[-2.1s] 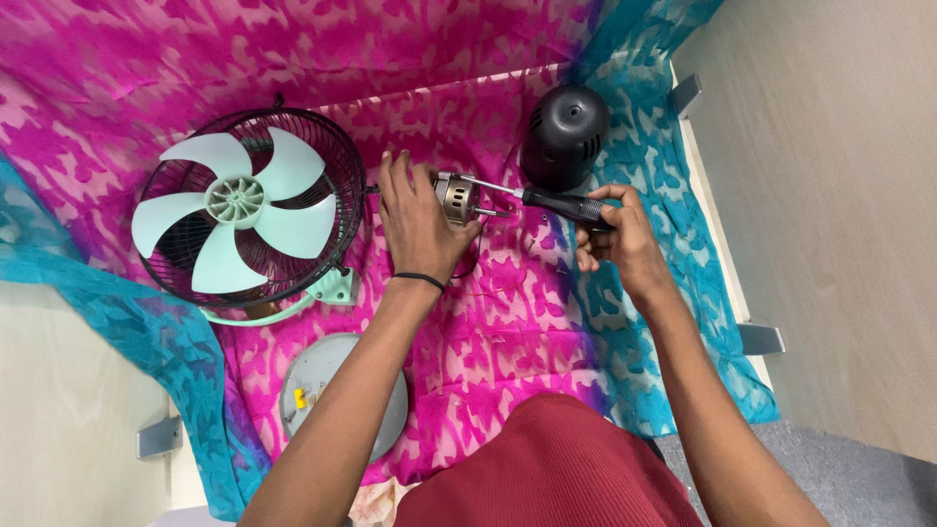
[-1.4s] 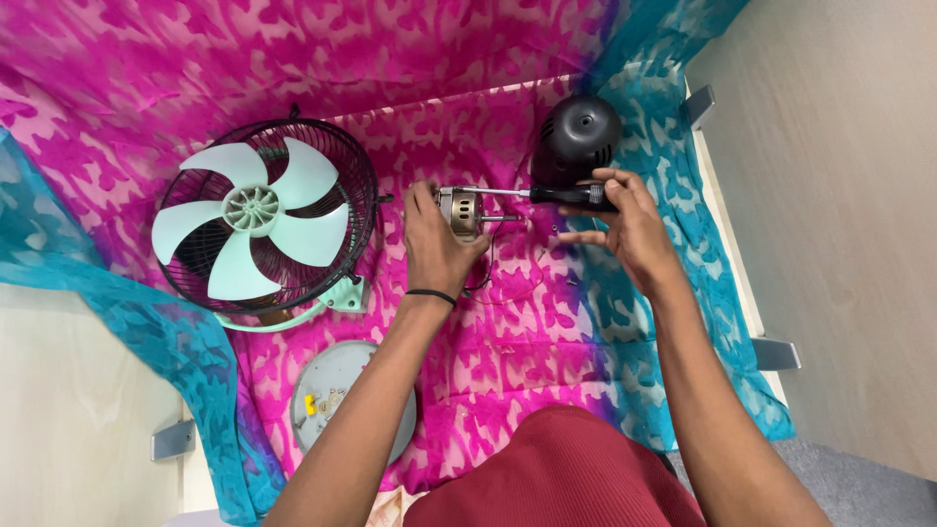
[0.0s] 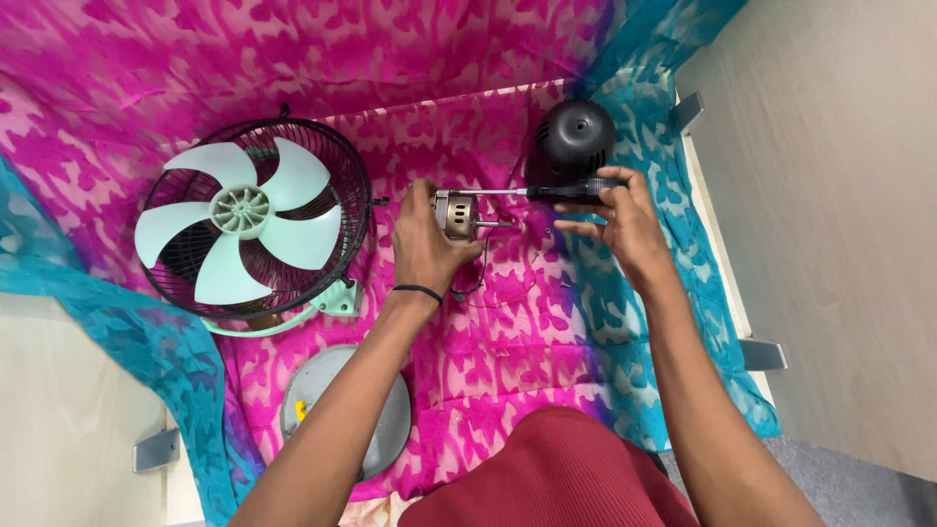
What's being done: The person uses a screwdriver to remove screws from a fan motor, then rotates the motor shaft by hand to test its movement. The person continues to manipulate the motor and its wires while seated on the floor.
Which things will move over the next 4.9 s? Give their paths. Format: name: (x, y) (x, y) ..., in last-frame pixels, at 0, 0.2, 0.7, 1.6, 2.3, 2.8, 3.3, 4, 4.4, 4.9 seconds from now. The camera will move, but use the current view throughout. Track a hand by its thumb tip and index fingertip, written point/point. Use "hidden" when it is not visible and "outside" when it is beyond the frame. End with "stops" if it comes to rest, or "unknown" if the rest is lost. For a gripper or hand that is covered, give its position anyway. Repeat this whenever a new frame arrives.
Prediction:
black-handled screwdriver: (536, 192) (536, 197) (534, 193) (538, 204) (538, 198) (539, 197) (534, 203) (536, 198) (533, 210) (521, 217)
right hand: (607, 188)/(600, 168) (607, 182)/(596, 201) (607, 179)/(595, 160) (618, 188)/(605, 200) (607, 188)/(604, 167) (619, 172)/(595, 170) (609, 186)/(604, 170) (607, 182)/(599, 205) (588, 219)/(579, 207) (558, 243)/(552, 215)

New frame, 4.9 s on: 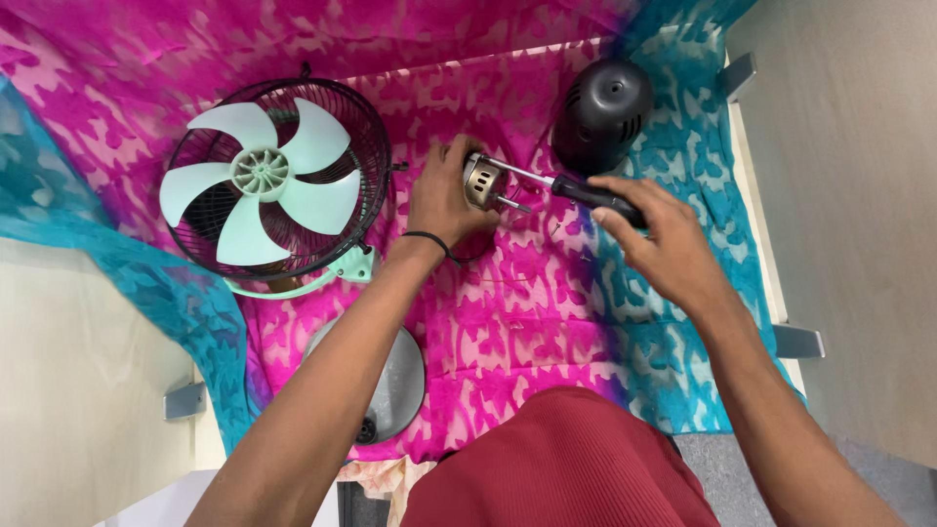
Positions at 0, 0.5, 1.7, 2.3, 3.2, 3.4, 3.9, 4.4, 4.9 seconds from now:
black-handled screwdriver: (562, 186) (562, 205) (565, 193) (559, 210) (557, 227) (680, 211) (727, 269) (665, 272) (651, 300)
metal fan motor with wires: (480, 181) (490, 182) (479, 181) (485, 190) (489, 189) (500, 176) (514, 247) (517, 258) (504, 263)
left hand: (495, 217)/(478, 146) (496, 211)/(496, 136) (485, 207)/(471, 143) (487, 215)/(493, 148) (495, 215)/(500, 151) (509, 207)/(496, 141) (530, 243)/(505, 228) (541, 264)/(494, 237) (524, 267)/(478, 247)
right hand: (600, 217)/(596, 186) (590, 229)/(581, 207) (580, 199)/(581, 226) (562, 223)/(577, 212) (563, 245)/(564, 256) (685, 248)/(671, 236) (722, 318)/(742, 298) (677, 313)/(692, 289) (667, 336)/(678, 310)

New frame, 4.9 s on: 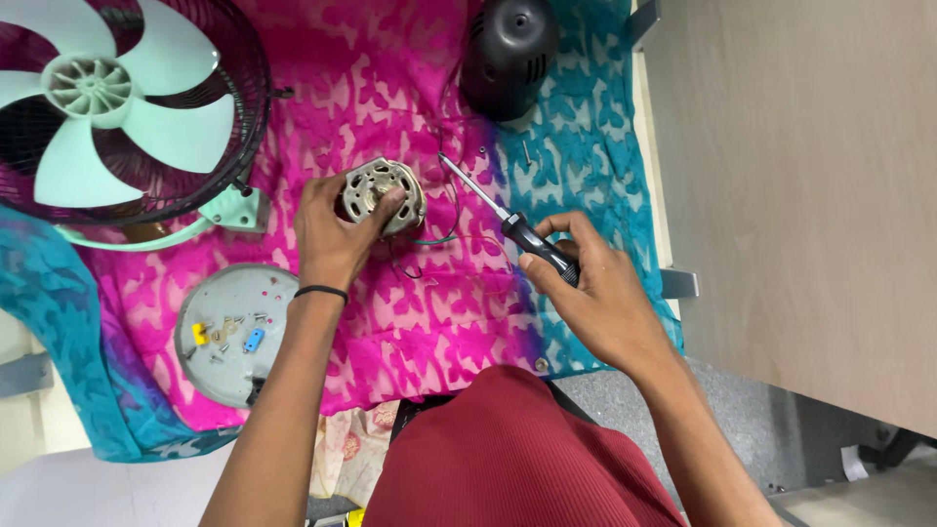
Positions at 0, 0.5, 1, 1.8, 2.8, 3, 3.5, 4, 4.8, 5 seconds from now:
black-handled screwdriver: (512, 225) (490, 237) (475, 242) (466, 244) (416, 151) (407, 132) (396, 201) (415, 170) (394, 165) (398, 186)
metal fan motor with wires: (381, 196) (378, 197) (394, 195) (397, 192) (390, 195) (391, 198) (390, 197) (402, 202) (392, 207) (399, 202)
left hand: (400, 199)/(352, 178) (415, 218)/(357, 144) (415, 220)/(398, 164) (416, 217)/(394, 161) (412, 215)/(387, 160) (420, 232)/(360, 150) (353, 214)/(415, 195) (359, 210)/(411, 195) (350, 216)/(413, 199) (353, 215)/(422, 213)
right hand: (524, 259)/(539, 236) (511, 262)/(516, 230) (495, 262)/(496, 232) (483, 265)/(486, 231) (368, 136)/(433, 128) (364, 112)/(410, 93) (389, 229)/(342, 161) (413, 178)/(375, 97) (386, 205)/(339, 188) (380, 215)/(355, 173)

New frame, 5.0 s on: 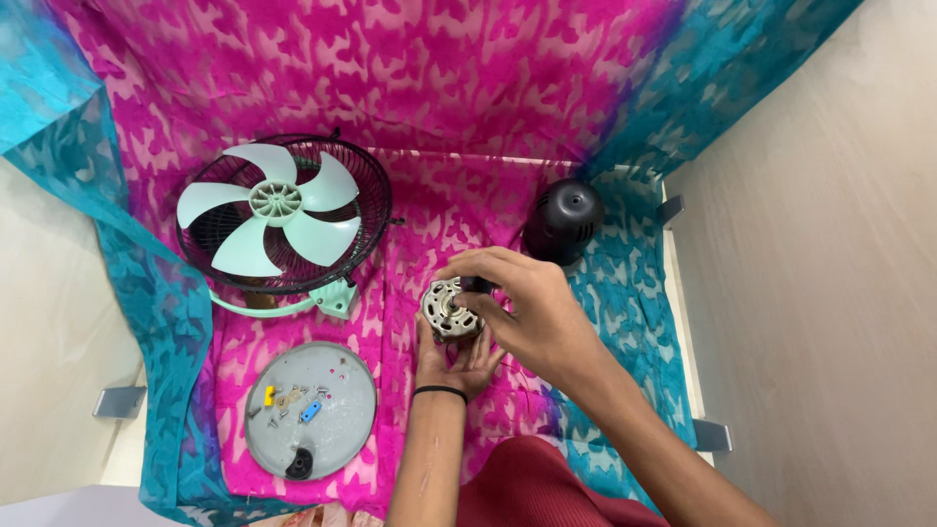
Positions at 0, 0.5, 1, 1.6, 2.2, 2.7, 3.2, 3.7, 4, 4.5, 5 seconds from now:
black-handled screwdriver: (476, 284) hidden hidden hidden hidden (474, 247) hidden hidden hidden hidden hidden
metal fan motor with wires: (451, 309) (446, 309) (432, 303) (432, 305) (437, 299) (435, 303) (429, 300) (426, 302) (436, 303) (436, 305) (439, 311)
left hand: (413, 314)/(468, 322) (406, 317)/(456, 318) (403, 307)/(456, 304) (405, 307)/(451, 291) (408, 297)/(449, 284) (401, 305)/(449, 303) (401, 307)/(447, 297) (403, 304)/(447, 289) (402, 310)/(444, 302) stops
right hand: (460, 302)/(448, 271) (470, 271)/(458, 223) (452, 280)/(421, 233) (439, 251)/(452, 259) (461, 259)/(453, 234) (449, 235)/(450, 199) (431, 241)/(431, 191) (432, 287)/(439, 272) (460, 264)/(459, 205) (475, 272)/(460, 233) (474, 281)/(461, 258)

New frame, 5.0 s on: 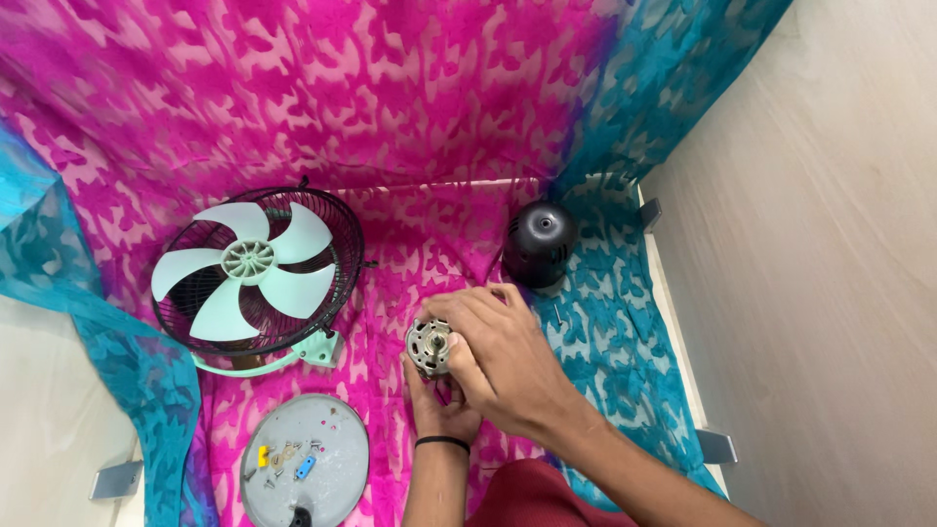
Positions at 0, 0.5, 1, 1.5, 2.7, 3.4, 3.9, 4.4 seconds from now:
metal fan motor with wires: (432, 347) (437, 343) (425, 340) (429, 338) (428, 341) (429, 330) (443, 332) (445, 331)
left hand: (400, 355)/(438, 336) (402, 355)/(451, 352) (400, 348)/(444, 313) (404, 351)/(445, 319) (401, 348)/(445, 339) (411, 331)/(463, 318) (413, 342)/(446, 344) (414, 339)/(444, 346)
right hand: (446, 337)/(431, 313) (458, 309)/(446, 259) (428, 338)/(424, 267) (442, 342)/(438, 289) (429, 332)/(420, 293) (422, 354)/(439, 277) (457, 306)/(489, 262) (455, 320)/(477, 308)

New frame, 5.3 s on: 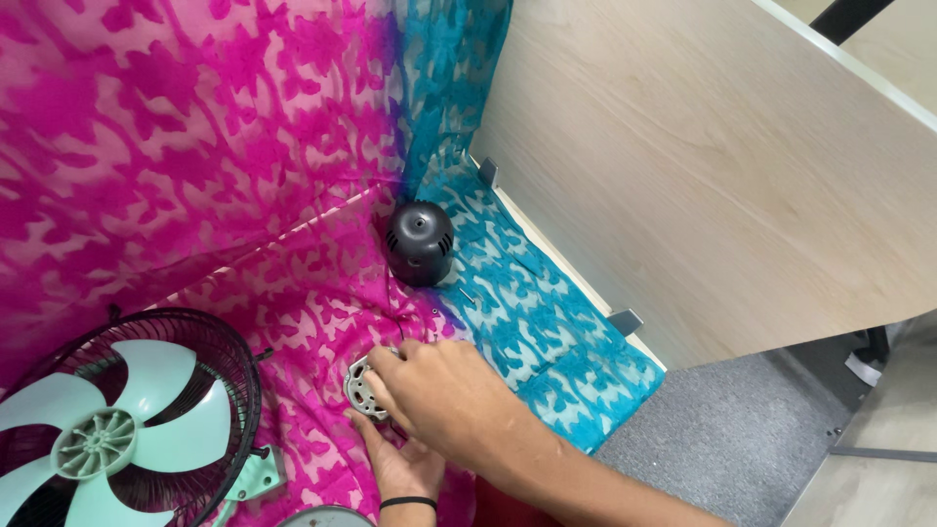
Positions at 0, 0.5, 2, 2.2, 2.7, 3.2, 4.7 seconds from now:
metal fan motor with wires: (367, 386) (373, 385) (354, 400) (357, 400) (366, 395) (367, 383) (355, 385)
left hand: (346, 419)/(409, 393) (348, 407)/(399, 390) (333, 423)/(387, 380) (336, 422)/(389, 388) (340, 419)/(388, 393) (342, 410)/(395, 382) (357, 413)/(394, 382)
right hand: (368, 383)/(381, 366) (362, 380)/(366, 335) (357, 402)/(327, 332) (341, 405)/(321, 347) (354, 383)/(341, 310) (365, 391)/(352, 328) (381, 386)/(368, 337)

